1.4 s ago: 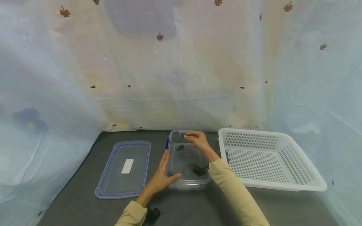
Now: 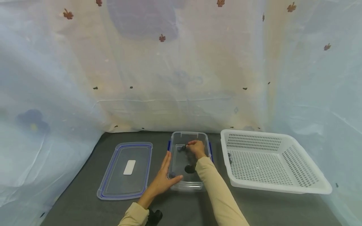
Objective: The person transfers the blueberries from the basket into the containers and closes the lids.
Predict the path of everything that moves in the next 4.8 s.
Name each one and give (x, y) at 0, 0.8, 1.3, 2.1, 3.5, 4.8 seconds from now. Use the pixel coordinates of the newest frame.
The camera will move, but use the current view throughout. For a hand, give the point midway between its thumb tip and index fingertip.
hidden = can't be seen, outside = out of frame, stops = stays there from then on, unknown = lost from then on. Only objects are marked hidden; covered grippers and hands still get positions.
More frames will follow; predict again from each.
right hand: (185, 146) (186, 146) (186, 136) (193, 129) (235, 139) (227, 154)

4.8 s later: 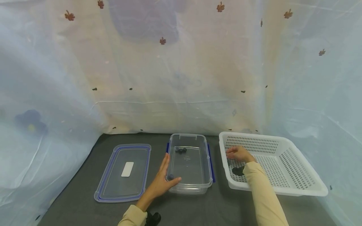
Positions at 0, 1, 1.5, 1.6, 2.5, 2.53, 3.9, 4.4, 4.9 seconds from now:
dark blueberry: (227, 154) (227, 148) (231, 145) (231, 144) (233, 135) (232, 135) (199, 136) (187, 140) (180, 142)
right hand: (226, 156) (226, 150) (229, 144) (230, 144) (231, 136) (231, 135) (197, 137) (184, 140) (177, 143)

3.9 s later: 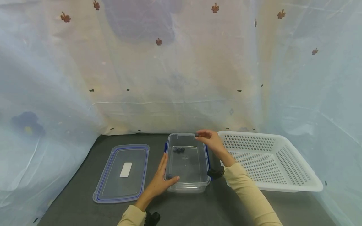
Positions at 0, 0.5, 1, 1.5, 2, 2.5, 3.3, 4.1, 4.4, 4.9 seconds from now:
dark blueberry: (196, 136) (184, 139) (177, 142) (174, 148) (174, 152) (176, 157) stops
right hand: (194, 136) (182, 140) (175, 143) (172, 149) (174, 154) (174, 157) (173, 150) (182, 136) (198, 136) (221, 135)

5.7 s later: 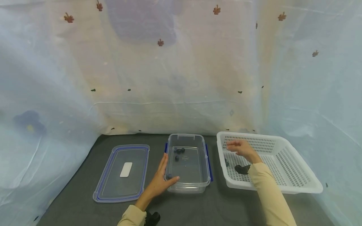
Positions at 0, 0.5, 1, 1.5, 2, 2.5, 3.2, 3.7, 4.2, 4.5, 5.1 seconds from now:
dark blueberry: (226, 161) (226, 161) (226, 161) (226, 159) (225, 153) (225, 147) (229, 138) (223, 141) (203, 153) (191, 155) (180, 162)
right hand: (225, 147) (223, 155) (223, 161) (223, 161) (223, 154) (223, 147) (227, 138) (221, 142) (201, 155) (188, 157) (177, 164)

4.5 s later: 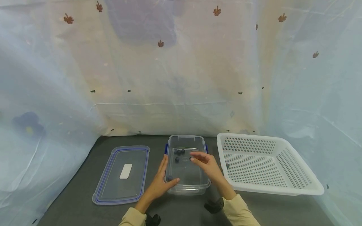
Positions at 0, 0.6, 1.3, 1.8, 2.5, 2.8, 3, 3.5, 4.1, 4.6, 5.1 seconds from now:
dark blueberry: (191, 157) (180, 164) (180, 173) (179, 173) stops
right hand: (188, 158) (178, 165) (180, 174) (179, 172) (177, 164) (184, 158) (194, 153) (222, 145) (224, 153) (224, 164) (225, 167)

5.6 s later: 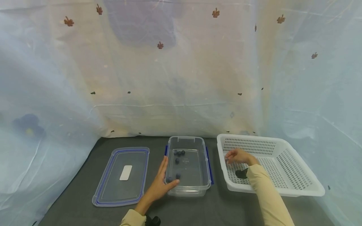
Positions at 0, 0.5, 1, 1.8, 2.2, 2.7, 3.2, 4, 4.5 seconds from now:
dark blueberry: (227, 159) (229, 153) (233, 143) (230, 145) (216, 149) (192, 157) (181, 162) (179, 166) (182, 173)
right hand: (226, 162) (227, 154) (232, 143) (229, 146) (214, 149) (191, 159) (178, 164) (176, 168) (181, 173)

